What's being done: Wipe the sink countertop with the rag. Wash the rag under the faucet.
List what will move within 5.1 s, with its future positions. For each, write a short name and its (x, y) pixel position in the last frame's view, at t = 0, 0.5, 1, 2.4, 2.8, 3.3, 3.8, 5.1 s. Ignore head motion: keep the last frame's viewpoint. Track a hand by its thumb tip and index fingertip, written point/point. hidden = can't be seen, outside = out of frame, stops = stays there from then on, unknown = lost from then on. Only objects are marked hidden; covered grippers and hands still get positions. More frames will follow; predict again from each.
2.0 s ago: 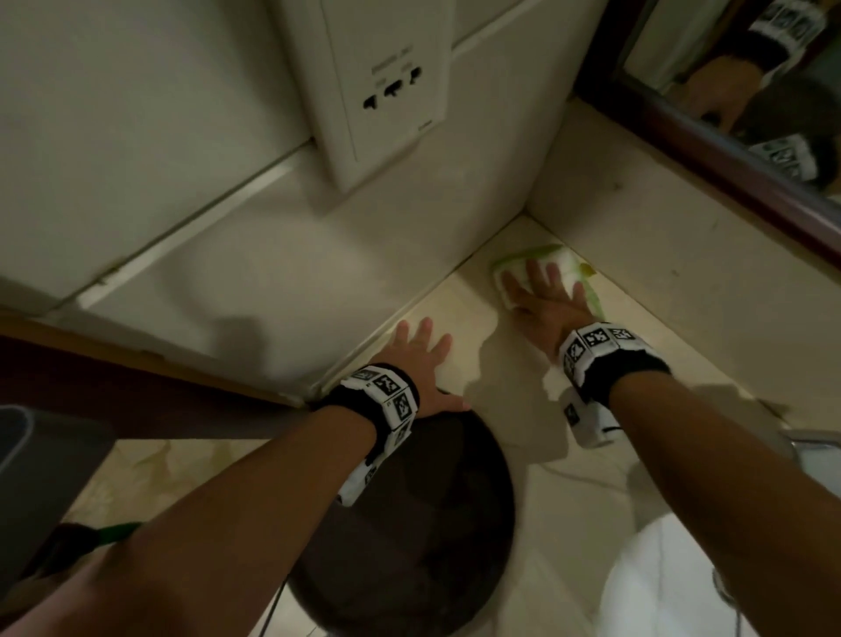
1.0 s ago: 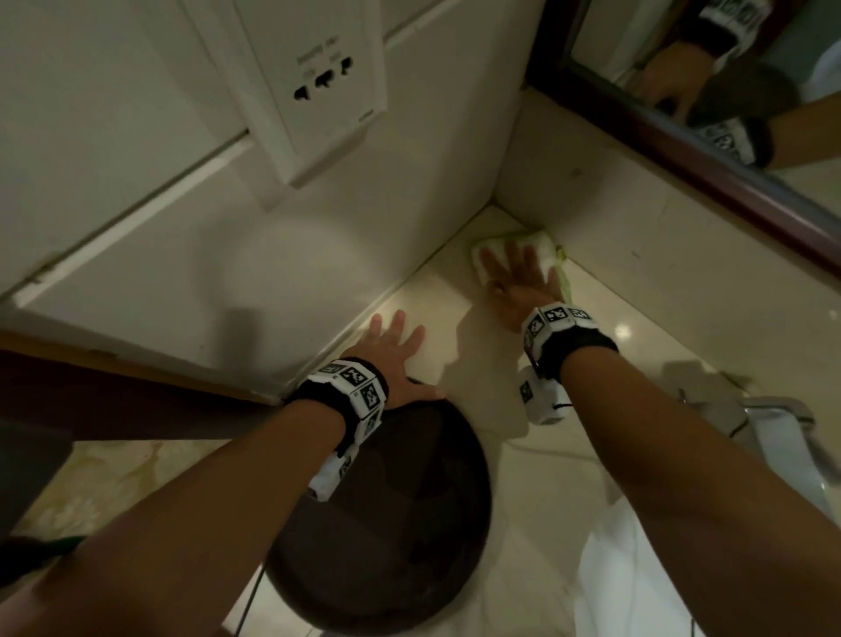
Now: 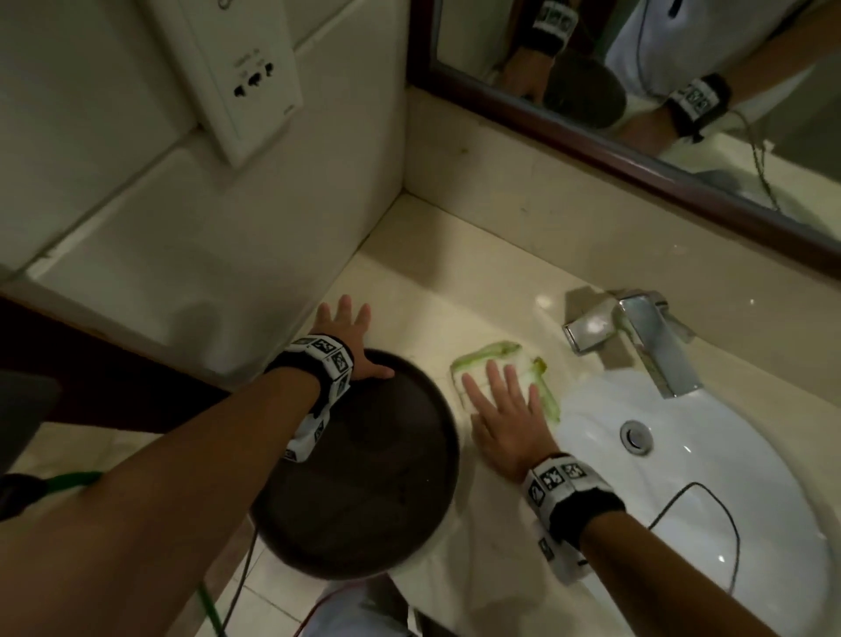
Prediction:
white rag with green trim: (505, 378) (501, 413) (499, 349) (525, 398) (527, 395) (463, 396) (428, 454) (593, 547)
round dark tray: (357, 466) (360, 468) (353, 462) (429, 285) (437, 281) stops
left hand: (392, 374)/(364, 304) (396, 389)/(390, 347) (388, 463)/(384, 410) (465, 300)/(456, 259) (447, 339)/(444, 315) (361, 407)/(369, 384) (373, 451)/(379, 431) (573, 509)/(569, 512)
right hand: (475, 415)/(465, 376) (469, 449)/(458, 405) (475, 374)/(464, 334) (494, 432)/(488, 397) (495, 430)/(488, 391) (420, 432)/(419, 389) (397, 515)/(378, 475) (620, 526)/(607, 495)

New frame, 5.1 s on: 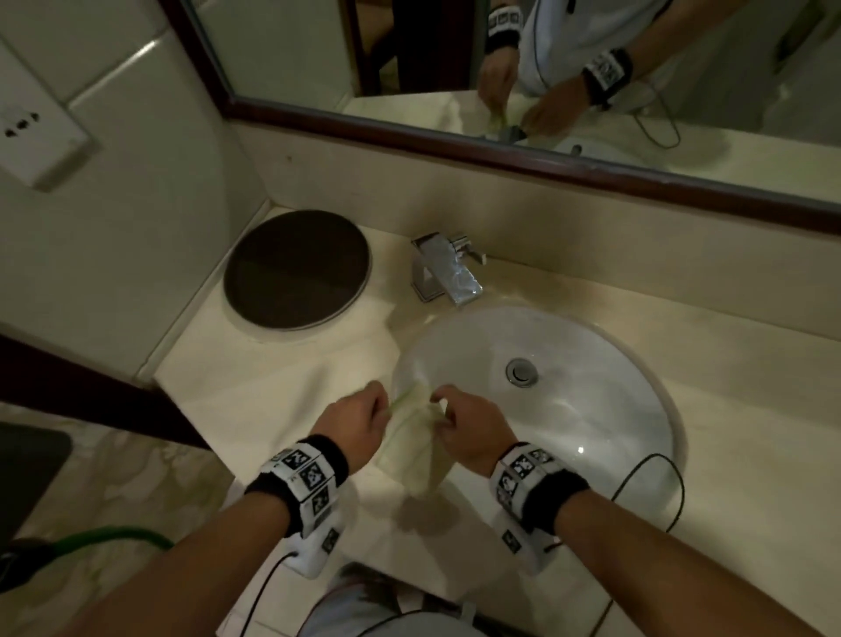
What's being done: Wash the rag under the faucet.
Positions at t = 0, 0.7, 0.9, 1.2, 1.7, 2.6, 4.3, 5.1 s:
white rag with green trim: (414, 440) (458, 376) (453, 373) (455, 370) (466, 343) (479, 337) hidden (470, 341)
left hand: (388, 410)/(384, 412) (450, 332)/(449, 332) (455, 331)/(453, 329) (463, 329)/(459, 328) (447, 325)/(441, 324) (475, 345)/(462, 334) (466, 338)/(467, 324) (476, 363)/(471, 348)
right hand: (440, 421)/(431, 400) (481, 250)/(492, 274) (488, 245)/(499, 265) (492, 297)/(487, 305) (483, 319)/(480, 319) (500, 326)/(479, 314) (465, 318)/(463, 327) (464, 312)/(467, 304)

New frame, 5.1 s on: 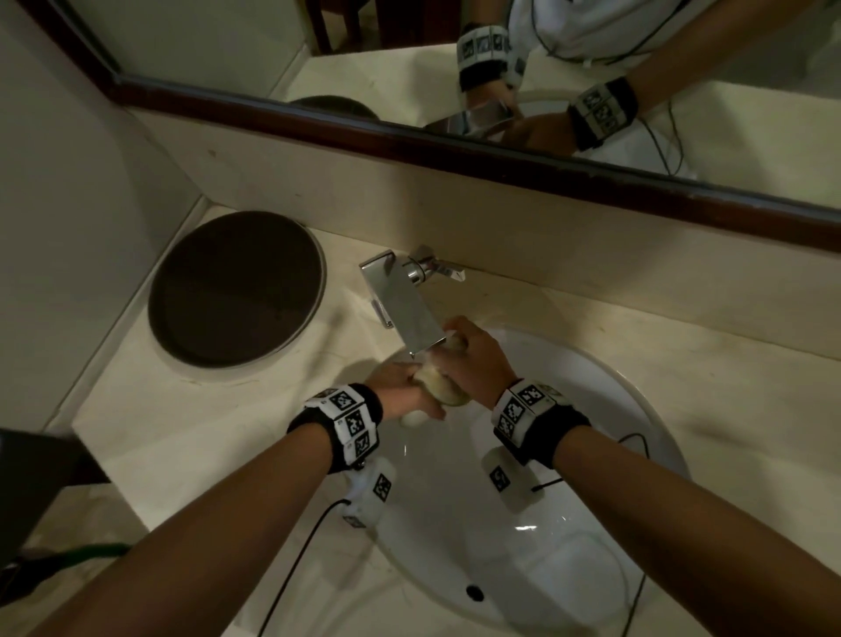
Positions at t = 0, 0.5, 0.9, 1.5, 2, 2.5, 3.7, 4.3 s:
white rag with green trim: (438, 386) (450, 366) (455, 385) (444, 390) (434, 395) (443, 368) (420, 375) (480, 434)
left hand: (444, 415)/(441, 390) (436, 382)/(422, 364) (418, 380)/(452, 352) (446, 384)/(448, 358) (456, 422)/(452, 392) (458, 388)/(437, 356) (429, 397)/(423, 366) (454, 432)/(498, 383)
right hand: (431, 351)/(434, 340) (482, 335)/(460, 367) (465, 346)/(438, 371) (437, 346)/(436, 352) (408, 381)/(406, 384) (449, 331)/(446, 339) (432, 360)/(454, 280) (485, 367)/(450, 406)

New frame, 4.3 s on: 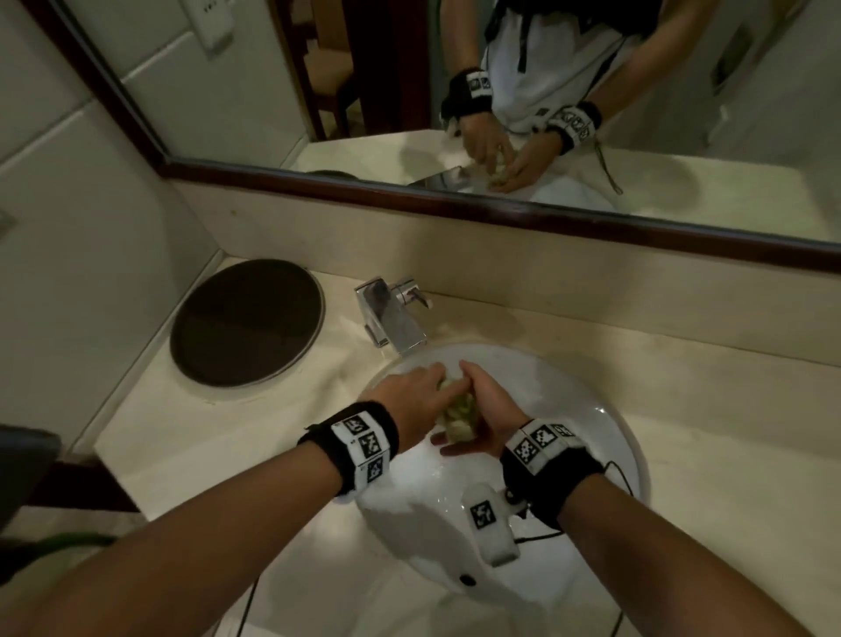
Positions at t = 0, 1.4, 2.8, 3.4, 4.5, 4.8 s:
white rag with green trim: (459, 416) (477, 406) (469, 419) (499, 408) (484, 380) (468, 398)
left hand: (436, 416)/(470, 371) (487, 440)/(486, 415) (501, 458)/(485, 453) (467, 425)/(482, 389) (499, 419)/(490, 402) (487, 445)/(483, 432)
right hand: (459, 360)/(433, 399) (489, 379)/(488, 354) (469, 378)/(479, 394) (520, 368)/(499, 389) (475, 354)/(481, 378) (458, 374)/(473, 400)

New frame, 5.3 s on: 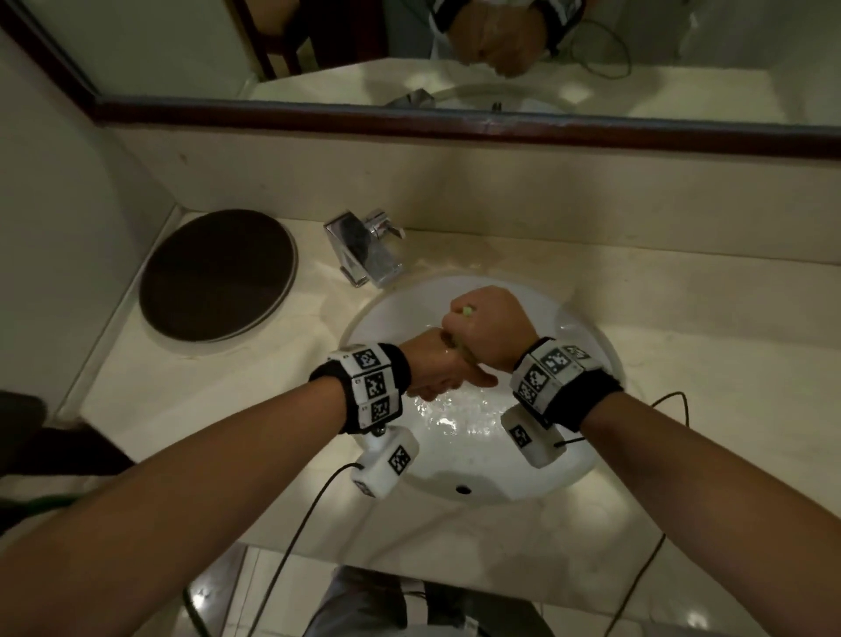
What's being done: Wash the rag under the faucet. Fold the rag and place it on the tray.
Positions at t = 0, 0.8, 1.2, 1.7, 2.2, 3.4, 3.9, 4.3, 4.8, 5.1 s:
white rag with green trim: (461, 341) (423, 358) (393, 348) (305, 307) (241, 258) (194, 297) (213, 297) (164, 340) (171, 328) (170, 344)
left hand: (492, 384)/(467, 380) (432, 381)/(417, 343) (352, 315)/(362, 325) (240, 214)/(263, 220) (101, 151)/(156, 173) (113, 209)/(138, 210) (188, 279)/(204, 264) (131, 287)/(124, 292) (132, 291)/(117, 293) (128, 302)/(109, 302)
right hand: (446, 323)/(471, 337) (432, 361)/(430, 353) (407, 326)/(423, 357) (333, 284)/(353, 287) (294, 193)/(297, 212) (229, 224)/(234, 221) (240, 242)/(256, 202) (189, 259)/(242, 294) (233, 294)/(236, 281) (240, 310)/(249, 300)

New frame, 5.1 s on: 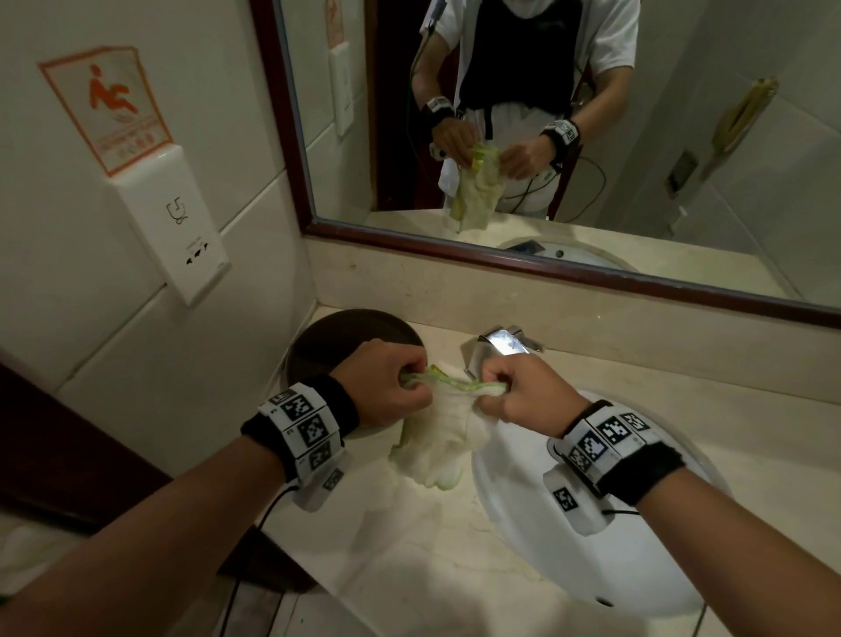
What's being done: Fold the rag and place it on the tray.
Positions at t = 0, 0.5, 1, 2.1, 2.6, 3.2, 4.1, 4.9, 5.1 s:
white rag with green trim: (439, 427) (442, 426) (445, 400) (421, 524) (419, 515) stops
left hand: (424, 389)/(408, 388) (420, 395)/(405, 387) (419, 359)/(426, 349) (414, 438)/(404, 419) (407, 436)/(404, 430) (385, 433)/(388, 426) (384, 450)/(375, 423) (400, 498)/(397, 474) (392, 461)/(389, 450)
right hand: (482, 403)/(504, 396) (478, 407)/(513, 395) (477, 375)/(485, 365) (437, 495)/(429, 478) (440, 438)/(438, 421) (437, 434)/(443, 431) (417, 492)/(410, 454) (424, 488)/(419, 469) (440, 464)/(434, 456)

